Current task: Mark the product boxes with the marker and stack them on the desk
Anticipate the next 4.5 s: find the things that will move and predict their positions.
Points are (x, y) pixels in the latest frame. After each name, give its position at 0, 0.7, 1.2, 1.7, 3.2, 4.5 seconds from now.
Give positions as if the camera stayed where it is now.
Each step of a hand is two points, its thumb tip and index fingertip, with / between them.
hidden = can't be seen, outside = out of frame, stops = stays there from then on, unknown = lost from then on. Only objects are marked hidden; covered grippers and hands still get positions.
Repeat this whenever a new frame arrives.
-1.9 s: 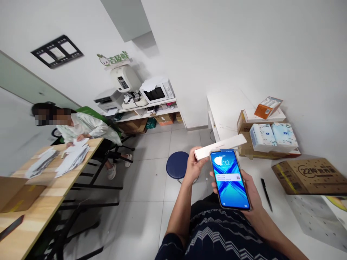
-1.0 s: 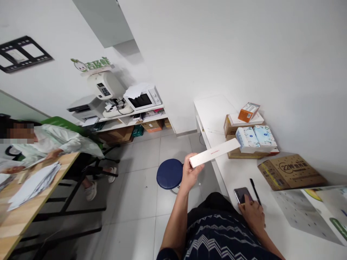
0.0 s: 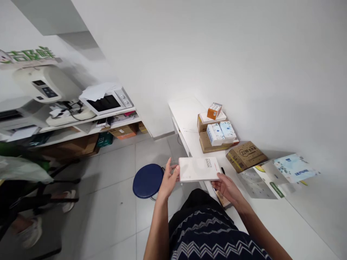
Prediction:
flat white power bank box: (200, 169) (222, 132) stops
light blue and white product box: (295, 169) (295, 169) (293, 166) hidden (195, 170) (187, 160)
left hand: (178, 164)/(171, 158) (173, 163)/(171, 158) (194, 162)/(193, 158) (188, 165)/(189, 152) (190, 184)/(173, 161) (194, 175)/(175, 153)
right hand: (216, 173)/(215, 174) (223, 162)/(225, 163) (263, 156)/(276, 156) unknown

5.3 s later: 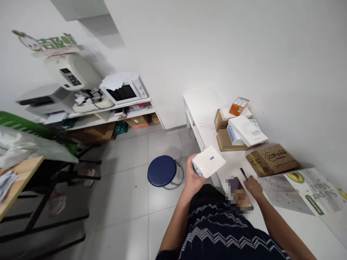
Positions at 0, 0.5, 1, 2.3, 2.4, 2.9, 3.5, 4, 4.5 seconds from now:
smartphone: (239, 195) (239, 195) (239, 195) (239, 195) (239, 195) (239, 195) (239, 195) (246, 207) (248, 217)
light blue and white product box: (208, 162) (216, 170) (216, 172) (223, 187) (223, 188) (224, 186) (211, 172) (209, 173) (206, 169)
black marker pen: (245, 176) (299, 175) (264, 186) (290, 213) (292, 217) (304, 214) (246, 176) (248, 181) (248, 181)
left hand: (210, 172)/(198, 156) (218, 183)/(204, 162) (220, 187)/(207, 163) (224, 199)/(215, 174) (224, 200)/(215, 175) (223, 198)/(215, 174) (215, 185)/(199, 166) (213, 185)/(198, 166) (211, 181)/(195, 163)
right hand: (242, 175)/(244, 175) (280, 171)/(281, 171) (234, 174)/(233, 170) (238, 186)/(236, 188) (238, 187)/(236, 190) (247, 184)/(244, 186) (243, 181)/(246, 179) (234, 193)/(240, 187) (237, 190)/(238, 184)

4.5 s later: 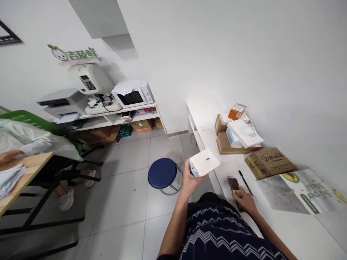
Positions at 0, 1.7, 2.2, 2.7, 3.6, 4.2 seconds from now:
smartphone: (235, 190) (224, 193) (223, 190) (222, 185) (231, 185) (250, 190)
light blue and white product box: (204, 163) hidden hidden (197, 164) (199, 160) (225, 173)
right hand: (234, 192)/(236, 187) (219, 175)/(206, 180) (217, 173)/(203, 179) (220, 173)/(205, 177) (228, 194)/(229, 184) (232, 179)/(234, 165)

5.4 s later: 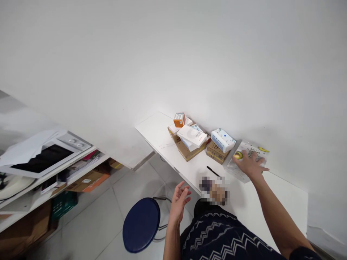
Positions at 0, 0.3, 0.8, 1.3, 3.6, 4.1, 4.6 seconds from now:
Super Meal avocado box: (248, 160) (254, 163) (255, 169) (204, 168) (176, 197) (181, 199) (185, 202)
left hand: (186, 187)/(184, 183) (185, 188)/(183, 184) (184, 187)/(184, 183) (172, 193)/(187, 177) (141, 225)/(152, 211) unknown
right hand: (234, 154)/(242, 152) (239, 156)/(249, 154) (253, 158)/(267, 153) (232, 170)/(223, 151) (186, 176)/(181, 166) (188, 180)/(182, 170) (191, 175)/(185, 164)

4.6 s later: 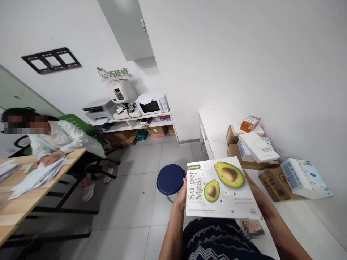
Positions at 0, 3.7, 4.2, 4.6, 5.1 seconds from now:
black marker pen: hidden (263, 181) (252, 180) (242, 179) (249, 189)
Super Meal avocado box: (221, 188) (215, 176) (223, 177) (216, 188) (222, 202)
left hand: (189, 178)/(197, 171) (199, 190)/(190, 170) (190, 177)/(187, 167) (191, 169)/(196, 178) (196, 178)/(196, 176)
right hand: (240, 175)/(234, 163) (245, 173)/(244, 175) unknown

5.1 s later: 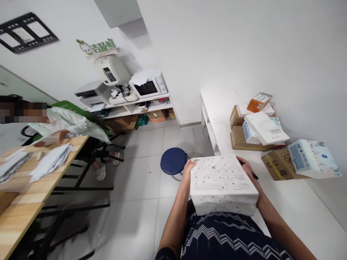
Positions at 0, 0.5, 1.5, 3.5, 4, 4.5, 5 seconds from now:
smartphone: hidden hidden hidden hidden (295, 180) (229, 189) (221, 191)
black marker pen: (251, 172) (284, 178) (241, 177) (266, 188) stops
Super Meal avocado box: (223, 184) (229, 190) (233, 194) (224, 181) (224, 180) (231, 177) (237, 178)
left hand: (197, 162)/(197, 160) (199, 166)/(202, 161) (205, 163)/(209, 161) (194, 161)/(196, 159) (194, 161)/(197, 159) (199, 157)/(203, 157) (202, 157)/(205, 156)
right hand: (242, 162)/(237, 158) (269, 158)/(260, 154) (219, 171)/(220, 176) unknown

